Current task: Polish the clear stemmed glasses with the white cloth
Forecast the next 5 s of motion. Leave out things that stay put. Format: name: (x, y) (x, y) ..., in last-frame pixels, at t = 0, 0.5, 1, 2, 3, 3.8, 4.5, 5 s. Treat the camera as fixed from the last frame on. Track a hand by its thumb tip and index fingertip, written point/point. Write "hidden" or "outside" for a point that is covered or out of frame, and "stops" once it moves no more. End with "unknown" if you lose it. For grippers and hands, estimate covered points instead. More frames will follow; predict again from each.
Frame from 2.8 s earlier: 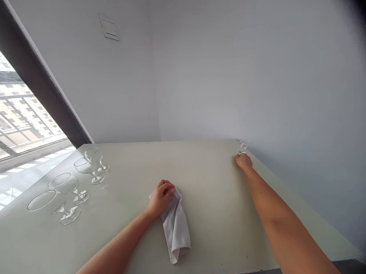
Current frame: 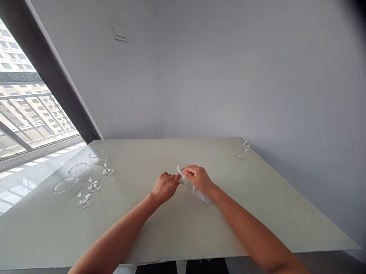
white cloth: (198, 192) (190, 182) (186, 184) (185, 176) (193, 193) (194, 204) (191, 205) (191, 208)
clear stemmed glass: (185, 180) (184, 173) (175, 164) (184, 167) (194, 192) (195, 199) (196, 192) (198, 191)
left hand: (179, 181)/(179, 178) (177, 178)/(177, 171) (167, 170)/(167, 159) (167, 170)/(175, 161) (179, 191)/(183, 187) (181, 197)/(179, 200) (180, 192)/(185, 183) (183, 192)/(187, 182)
right hand: (184, 171)/(182, 176) (199, 162)/(189, 169) (193, 170)/(193, 175) (195, 174)/(193, 176) (196, 204)/(197, 203) (195, 209)/(197, 209) (195, 199)/(194, 199) (199, 186)/(199, 191)

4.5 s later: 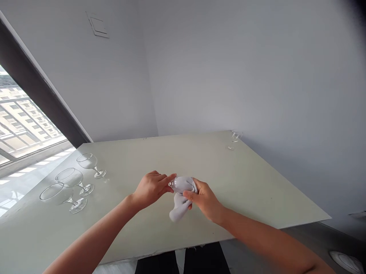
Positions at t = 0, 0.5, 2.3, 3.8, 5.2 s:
white cloth: (181, 198) (182, 201) (191, 179) (181, 178) (174, 168)
clear stemmed glass: (180, 184) (183, 183) (187, 180) (174, 163) (166, 160)
left hand: (171, 187)/(176, 178) (174, 187)/(177, 177) (179, 187)/(179, 191) (180, 163)/(179, 161) (172, 160)/(173, 163)
right hand: (184, 192)/(184, 192) (188, 179)/(189, 184) (185, 165)/(183, 172) (178, 170)/(179, 179) (176, 177)/(167, 178)

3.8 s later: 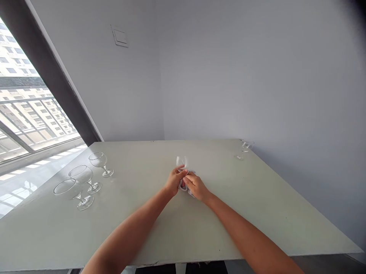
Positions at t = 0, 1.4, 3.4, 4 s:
white cloth: (188, 185) (182, 174) (196, 207) (196, 207)
clear stemmed glass: (182, 169) (175, 165) (171, 163) (214, 153)
left hand: (187, 169)/(187, 167) (179, 165)/(180, 169) (180, 170)/(176, 166) (192, 184)/(190, 173)
right hand: (185, 177)/(185, 186) (183, 184)/(174, 184) unknown

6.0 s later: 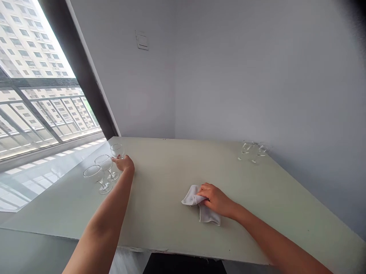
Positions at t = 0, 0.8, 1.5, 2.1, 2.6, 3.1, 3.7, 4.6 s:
white cloth: (200, 204) (193, 174) (189, 178) (193, 181) (197, 195) (200, 195) (200, 196) (204, 194)
clear stemmed glass: (118, 154) (183, 162) (187, 166) (189, 166) (200, 175) stops
left hand: (126, 157)/(116, 155) (177, 169)/(176, 158) (186, 174)/(181, 158) (183, 171)/(184, 163) (192, 180)/(194, 172) (193, 180)/(193, 172) (190, 177)/(192, 171) (191, 179)/(194, 175)
right hand: (202, 201)/(197, 203) (200, 160)/(199, 162) (190, 178)/(184, 172) (192, 175)/(189, 174) (201, 178)/(198, 178) (203, 175)/(199, 176) (202, 177)/(199, 177) (203, 181)/(202, 181)

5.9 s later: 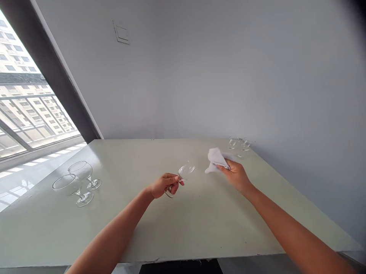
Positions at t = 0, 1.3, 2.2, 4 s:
white cloth: (216, 160) (177, 166) (173, 188) (176, 180)
clear stemmed glass: (183, 174) (173, 165) (168, 170) (155, 165)
left hand: (179, 177)/(182, 186) (170, 174)/(170, 178) (175, 172)/(177, 170) (171, 169)/(167, 170)
right hand: (219, 165)/(213, 158) (177, 167)/(174, 170) (176, 175)/(172, 178) (180, 171)/(176, 171)

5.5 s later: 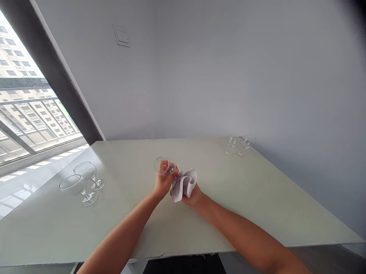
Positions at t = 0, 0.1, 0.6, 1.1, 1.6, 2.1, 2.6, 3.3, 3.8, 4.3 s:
white cloth: hidden (183, 185) (182, 208) (182, 208) (182, 208) (182, 208) (182, 208) (180, 210) (195, 195) (201, 179)
clear stemmed glass: (164, 167) (168, 169) (167, 162) (205, 149) (221, 144) stops
clear stemmed glass: (77, 189) (77, 189) (77, 189) (77, 189) (77, 189) (77, 189) (77, 189) (78, 188) (128, 174) (173, 166)
left hand: (177, 170)/(170, 168) (176, 170)/(169, 167) (175, 168)/(169, 166) (182, 176)/(178, 169) (181, 178)/(180, 173) (180, 179)/(180, 173) (154, 169)/(149, 162) (95, 192)/(83, 191) (136, 180)/(135, 177) (171, 172)/(166, 162)

